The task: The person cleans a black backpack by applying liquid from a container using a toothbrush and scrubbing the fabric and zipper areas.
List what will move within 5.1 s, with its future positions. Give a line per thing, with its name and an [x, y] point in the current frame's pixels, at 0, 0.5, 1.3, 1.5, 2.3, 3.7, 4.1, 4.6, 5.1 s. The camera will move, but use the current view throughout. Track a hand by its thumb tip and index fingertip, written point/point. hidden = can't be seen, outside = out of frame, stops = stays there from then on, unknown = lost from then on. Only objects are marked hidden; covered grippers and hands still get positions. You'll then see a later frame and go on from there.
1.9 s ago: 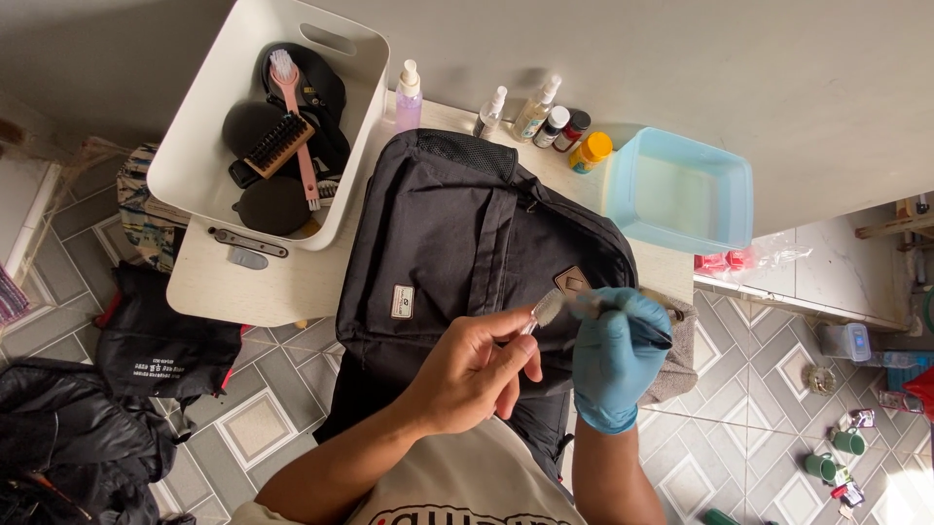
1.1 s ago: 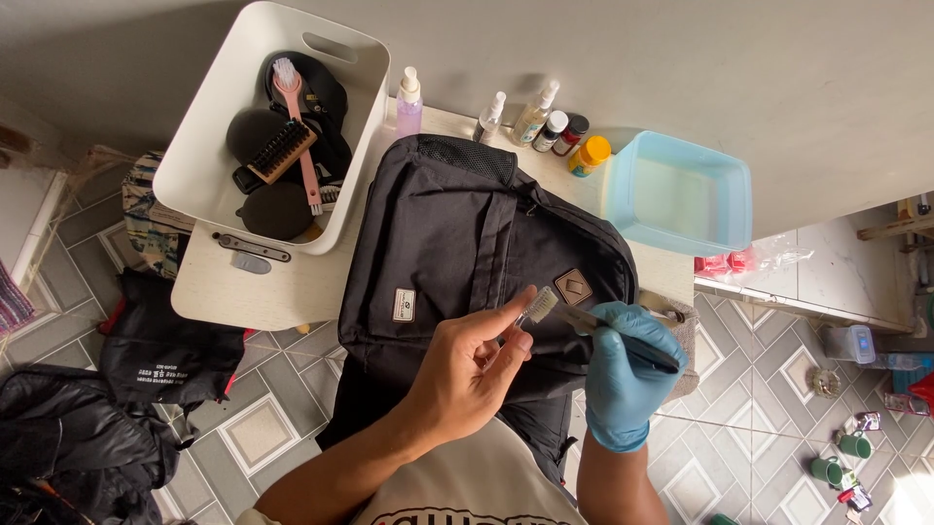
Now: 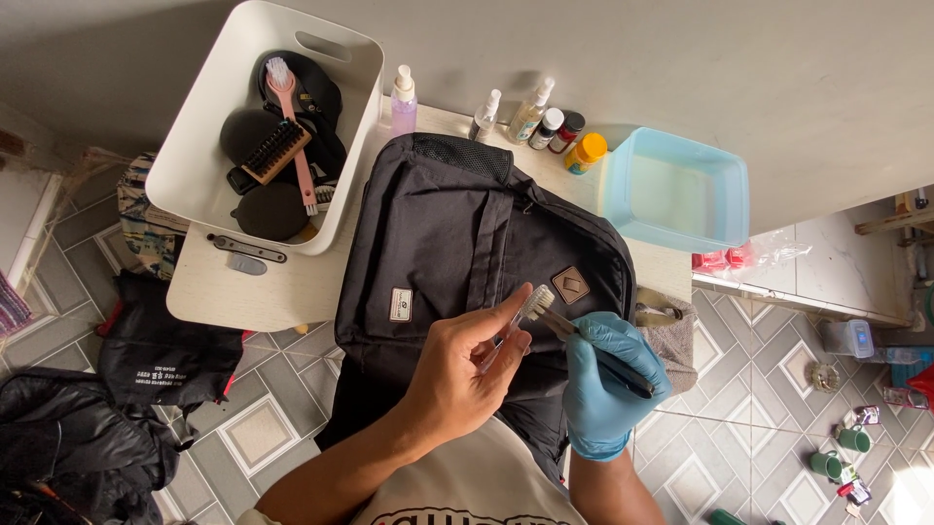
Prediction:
clear toothbrush: [514, 325] [513, 327] [507, 317] [517, 320] [482, 314] [525, 342] [523, 347] [524, 346] [518, 327]
black thread snips: [594, 351] [592, 353] [608, 359] [617, 355] [615, 363] [597, 382] [646, 370] [636, 383] [636, 326]
left hand: [528, 339]/[530, 287] [529, 341]/[531, 288] [517, 333]/[525, 282] [519, 332]/[536, 282] [506, 308]/[526, 291] [531, 341]/[547, 377] [525, 346]/[549, 383] [523, 347]/[552, 378] [516, 330]/[536, 345]
right hand: [578, 332]/[581, 335] [573, 333]/[578, 337] [591, 337]/[597, 344] [598, 341]/[610, 342] [601, 358]/[614, 347] [550, 342]/[559, 345] [638, 365]/[645, 348] [631, 379]/[634, 360] [617, 329]/[612, 310]

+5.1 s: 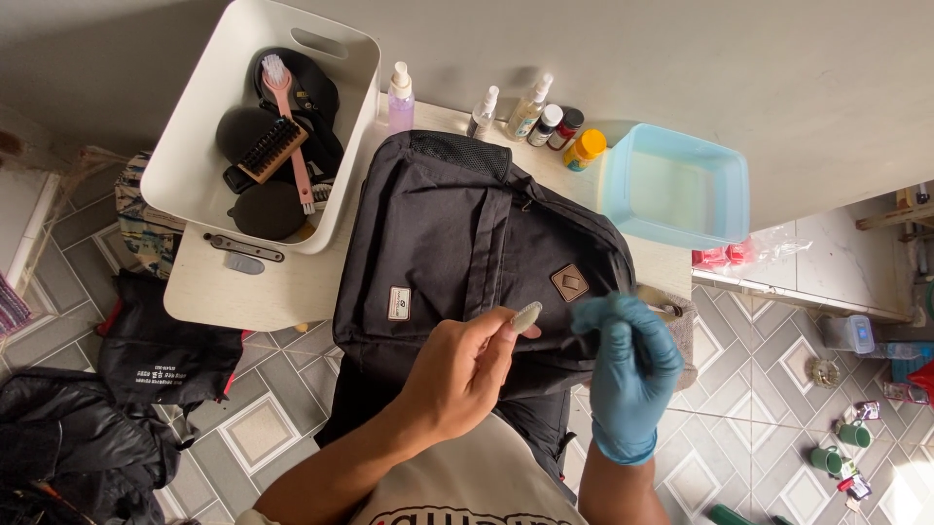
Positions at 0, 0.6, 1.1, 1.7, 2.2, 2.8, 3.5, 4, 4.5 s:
clear toothbrush: [515, 325] [513, 322] [518, 324] [512, 330] [501, 347] [519, 321] [536, 346] [554, 362] [560, 388]
black thread snips: [635, 324] [628, 299] [573, 294] [603, 285] [627, 293] [580, 317] [600, 348] [647, 368] [663, 398]
left hand: [513, 328]/[534, 343] [509, 329]/[525, 301] [517, 343]/[529, 296] [512, 350]/[532, 297] [510, 347]/[530, 352] [504, 319]/[503, 316] [488, 309]/[490, 312] [510, 370]/[503, 342] [513, 393]/[505, 369]
right hand: [616, 327]/[610, 307] [605, 302]/[603, 287] [548, 314]/[543, 309] [588, 309]/[567, 313] [574, 336]/[627, 260] [540, 344]/[549, 324] [569, 363]/[570, 366] [592, 368]/[625, 405] [600, 401]/[627, 425]

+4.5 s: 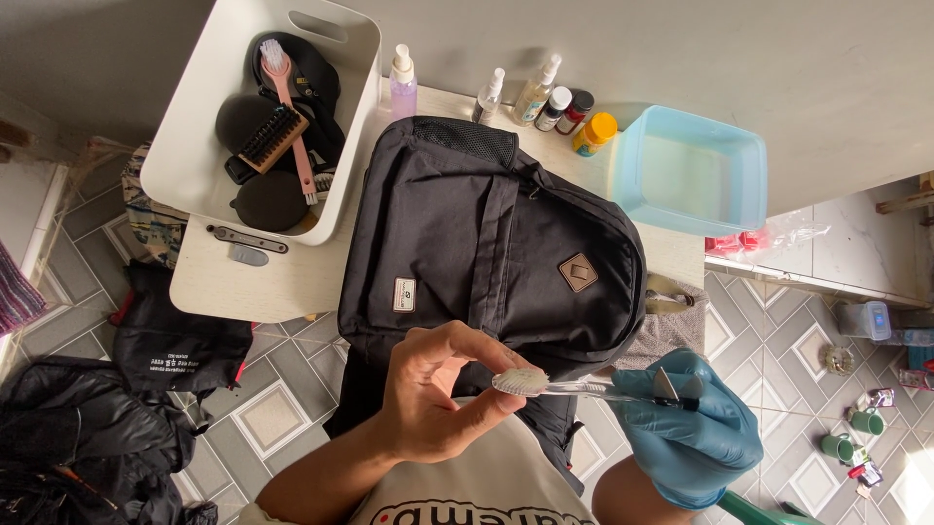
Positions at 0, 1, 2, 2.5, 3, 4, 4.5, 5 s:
clear toothbrush: [569, 388] [568, 383] [484, 352] [511, 331] [526, 340] [533, 334] stops
black thread snips: [676, 397] [668, 392] [646, 341] [654, 327] [626, 358] [629, 383] [610, 372] [607, 349]
left hand: [521, 395]/[513, 370] [519, 392]/[510, 363] [495, 304]/[511, 280] [526, 343]/[531, 314] [529, 347]/[534, 334] [547, 347]/[548, 329] [543, 345]/[537, 327] [544, 344]/[539, 326]
right hand: [610, 399]/[638, 424] [602, 394]/[630, 416] [603, 398]/[635, 315] [580, 356]/[635, 302] [639, 381]/[626, 328] [624, 370]/[601, 359] [604, 358]/[587, 345] [614, 354]/[597, 336]

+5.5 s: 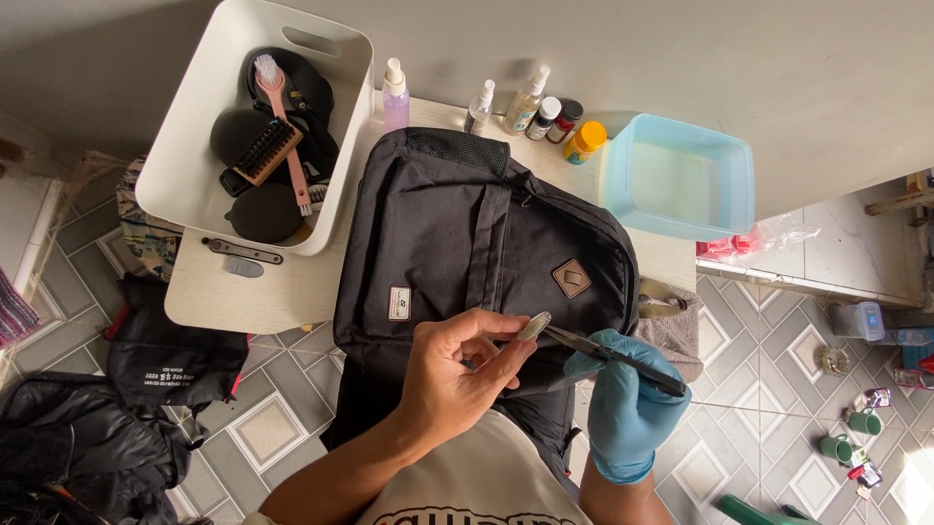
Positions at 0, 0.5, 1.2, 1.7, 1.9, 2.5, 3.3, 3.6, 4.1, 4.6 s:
black thread snips: [613, 359] [598, 361] [589, 362] [613, 366] [612, 369] [614, 350] [609, 356] [603, 368] [586, 344] [618, 356]
right hand: [622, 361]/[609, 341] [598, 351]/[582, 341] [594, 362]/[576, 354] [621, 370]/[602, 355] [616, 361]/[602, 353] [620, 351]/[607, 337] [614, 353]/[598, 337] [600, 348]/[580, 343] [583, 335]/[567, 323] [620, 356]/[609, 340]

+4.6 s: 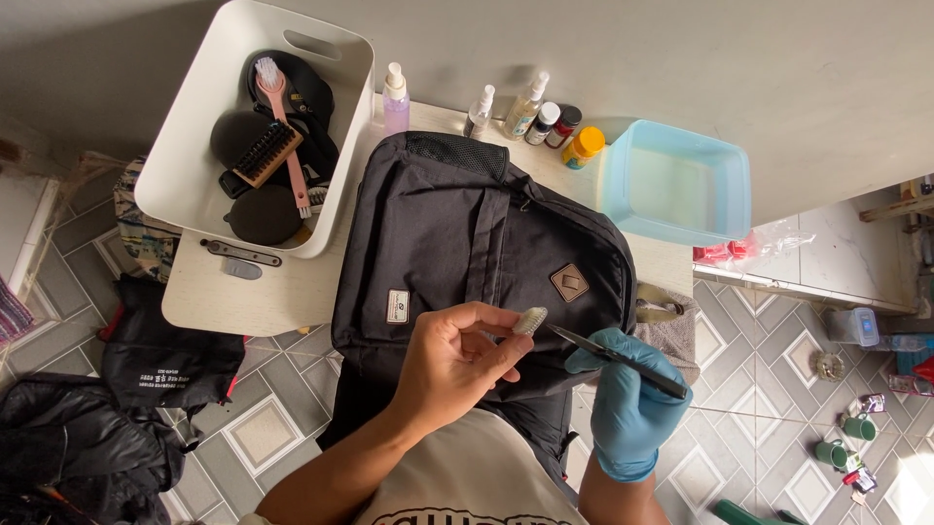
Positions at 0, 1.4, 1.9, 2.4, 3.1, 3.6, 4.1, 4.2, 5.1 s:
black thread snips: [616, 360] [604, 374] [611, 365] [611, 376] [646, 338] [609, 325] [605, 325] [603, 325] [579, 359]
right hand: [618, 360]/[607, 344] [604, 350]/[582, 349] [595, 344]/[588, 338] [610, 363]/[595, 353] [652, 344]/[644, 321] [597, 348]/[606, 326] [598, 347]/[601, 331] [598, 347]/[601, 332] [569, 367]/[568, 371]

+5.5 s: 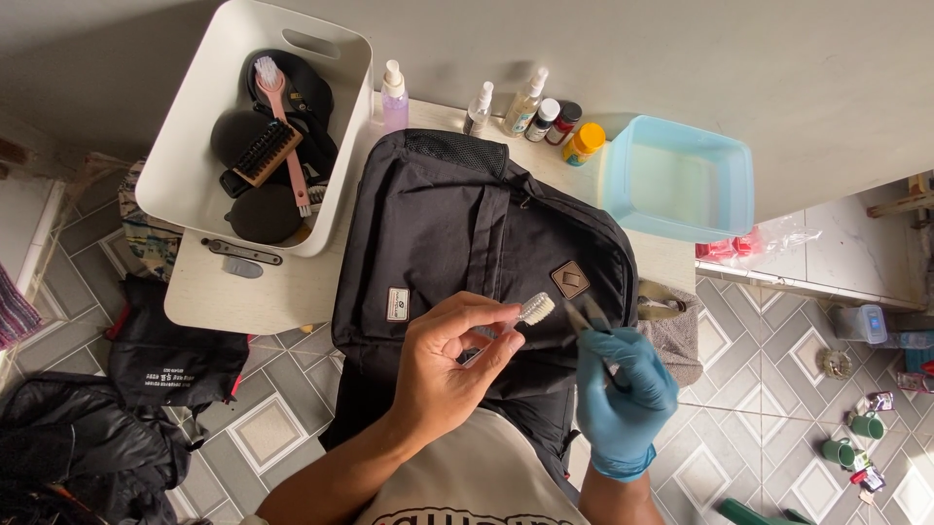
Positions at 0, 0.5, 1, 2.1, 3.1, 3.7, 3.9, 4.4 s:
clear toothbrush: [512, 324] [457, 280] [462, 278] [453, 300] [465, 225] [445, 249] [441, 249] [457, 257]
black thread snips: [598, 335] [519, 270] [289, 308] [263, 279] stops
left hand: [519, 339]/[520, 314] [460, 286]/[464, 274] [466, 282]/[466, 268] [466, 266]/[463, 245] [489, 234]/[477, 231] [484, 223]/[466, 230] [484, 224]/[468, 231] [473, 214]/[473, 219]
right hand: [590, 338]/[590, 354] [528, 289]/[525, 260] [302, 301]/[273, 288] [532, 437]/[487, 400] [491, 302]/[501, 256] [602, 211]/[594, 215] [617, 245]/[614, 233] [528, 328]/[531, 291]

